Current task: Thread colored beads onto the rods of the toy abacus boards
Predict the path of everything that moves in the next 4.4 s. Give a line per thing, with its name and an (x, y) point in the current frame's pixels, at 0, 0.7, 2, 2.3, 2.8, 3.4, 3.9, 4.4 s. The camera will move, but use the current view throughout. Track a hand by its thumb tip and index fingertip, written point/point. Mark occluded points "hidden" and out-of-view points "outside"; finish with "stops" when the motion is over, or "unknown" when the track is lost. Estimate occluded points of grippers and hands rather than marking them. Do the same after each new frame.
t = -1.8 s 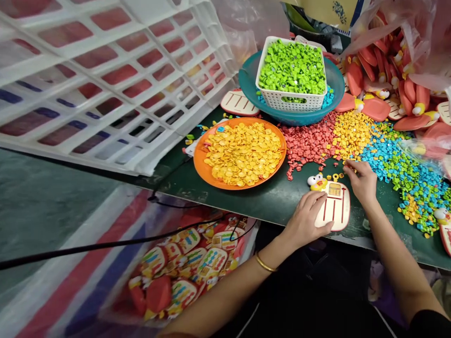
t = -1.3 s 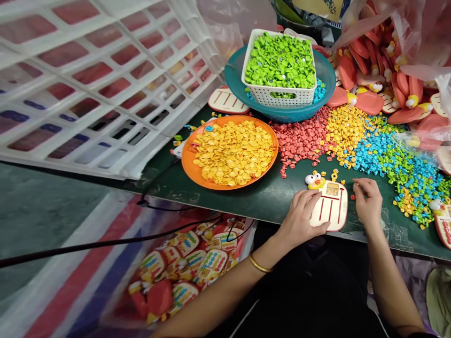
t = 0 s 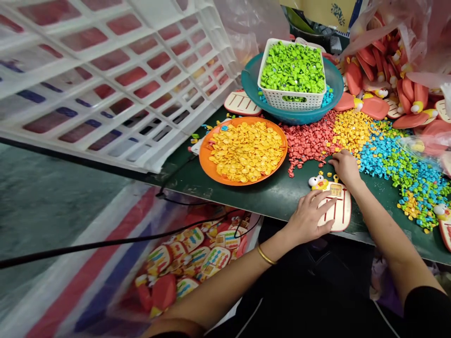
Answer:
cream and red duck abacus board: (333, 206) (332, 205) (331, 206) (331, 206) (325, 216) (333, 215) (335, 208) (335, 208)
left hand: (333, 222)/(335, 201) (333, 220)/(332, 196) (329, 220)/(327, 200) (329, 221)/(323, 206) (323, 230)/(318, 215) (325, 226)/(336, 209) (329, 219)/(335, 201) (330, 218)/(329, 198)
right hand: (332, 157)/(331, 161) (347, 186)/(339, 184) (346, 190)/(342, 190) (345, 203)/(336, 199) (286, 177)/(281, 172) (343, 179)/(336, 176) (356, 179)/(353, 174) (362, 179)/(358, 179)

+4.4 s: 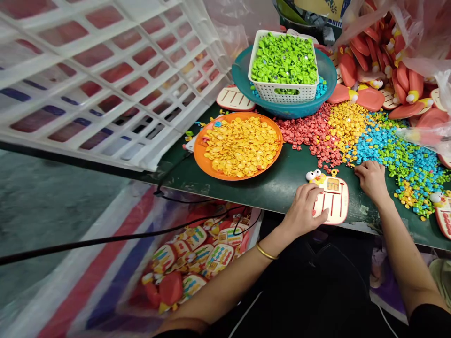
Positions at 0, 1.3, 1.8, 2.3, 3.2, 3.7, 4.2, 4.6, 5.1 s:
cream and red duck abacus board: (331, 199) (329, 198) (330, 193) (332, 189) (328, 200) stops
left hand: (327, 210)/(325, 190) (325, 199)/(320, 192) unknown
right hand: (358, 171)/(354, 171) (329, 185)/(320, 183) unknown

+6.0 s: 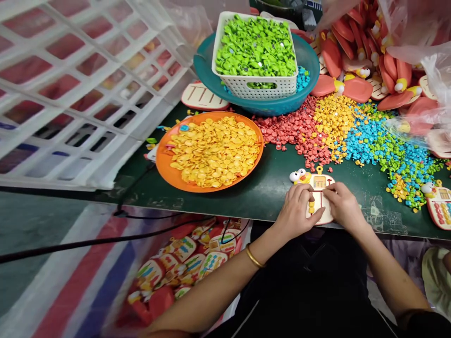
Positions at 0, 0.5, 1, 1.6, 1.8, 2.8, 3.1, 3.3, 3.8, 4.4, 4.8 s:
left hand: (323, 207)/(314, 202) (324, 206)/(334, 193) (323, 205)/(318, 198) (324, 204)/(326, 190) (323, 204)/(322, 194) (328, 205)/(329, 194) (333, 210)/(333, 192) (331, 208)/(334, 194) (333, 211)/(328, 198) (334, 212)/(329, 194) (333, 211)/(325, 199)
right hand: (328, 191)/(319, 193) (355, 167)/(354, 167) (330, 189)/(322, 189) (341, 170)/(338, 170) (332, 180)/(327, 180) (331, 186)/(322, 186) (344, 160)/(341, 158) (344, 159)/(340, 159) (344, 178)/(338, 174) (336, 179)/(333, 178) (334, 185)/(326, 181)

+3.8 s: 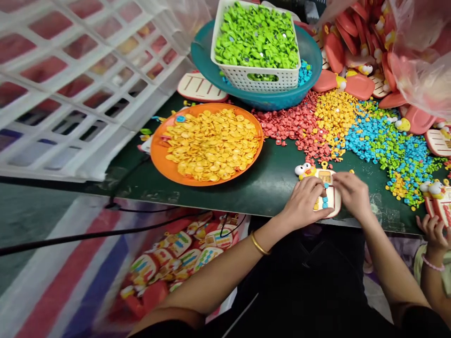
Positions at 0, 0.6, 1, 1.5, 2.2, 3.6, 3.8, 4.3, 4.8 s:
left hand: (332, 209)/(327, 195) (333, 210)/(328, 192) (332, 209)/(324, 196) (335, 207)/(338, 189) (335, 209)/(336, 188) (338, 209)/(336, 175) (339, 210)/(336, 169) (339, 209)/(335, 178) (341, 212)/(341, 187)
right hand: (343, 176)/(337, 172) (336, 177)/(333, 176) (334, 183)/(325, 179) (380, 164)/(377, 166) (379, 172)/(376, 171) (341, 179)/(334, 176) (342, 179)/(335, 179) (334, 176)/(330, 176) (359, 171)/(354, 169)

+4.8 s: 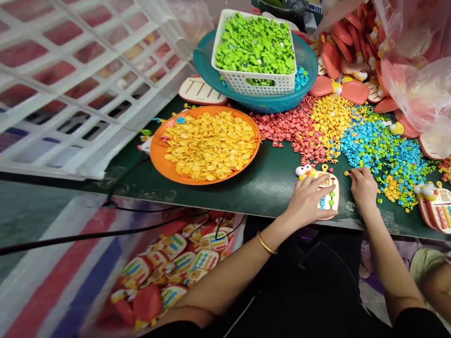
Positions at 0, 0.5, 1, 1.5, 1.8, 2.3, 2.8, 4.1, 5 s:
cream and red duck abacus board: (321, 195) (321, 194) (320, 194) (322, 191) (321, 192) (321, 192) (322, 195) hidden (430, 209)
cream and red duck abacus board: (407, 124) (407, 124) (407, 124) (407, 124) (407, 124) (407, 124) (407, 124) (411, 146) (314, 204)
small green bead: hidden hidden hidden hidden (350, 203) (336, 188) hidden hidden hidden
left hand: (335, 213)/(335, 188) (334, 211)/(331, 170) (334, 211)/(332, 184) (335, 212)/(338, 185) (336, 211)/(339, 205) (332, 191)/(334, 194) (313, 190)/(304, 168) (349, 208)/(351, 184) (314, 210)/(317, 197)
right hand: (353, 173)/(349, 170) (334, 184)/(325, 183) (339, 176)/(333, 175) (381, 186)/(377, 187) (356, 202)/(350, 201) (341, 194)/(334, 188) (340, 184)/(337, 176) (420, 160)/(423, 151) (331, 169)/(326, 170)

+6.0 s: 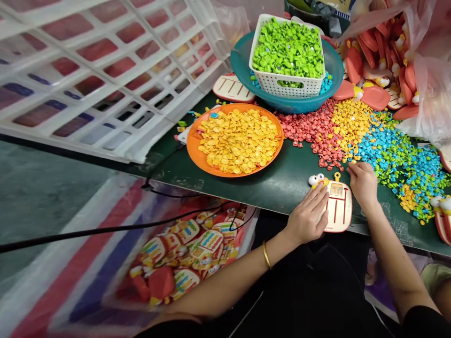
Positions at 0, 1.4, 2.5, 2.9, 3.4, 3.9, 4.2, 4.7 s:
cream and red duck abacus board: (334, 206) (334, 205) (339, 202) (341, 200) stops
left hand: (326, 214)/(334, 194) (330, 210)/(326, 203) (334, 206)/(330, 197) (334, 203)/(341, 190) (335, 203)/(339, 191) (337, 205)/(337, 199) (341, 207)/(335, 203) (341, 207)/(347, 193)
right hand: (350, 170)/(345, 168) (343, 198)/(333, 196) (345, 198)/(335, 195) (358, 175)/(352, 176) (352, 173)/(348, 171) (354, 189)/(345, 186) (351, 189)/(345, 190) (346, 161)/(343, 163)

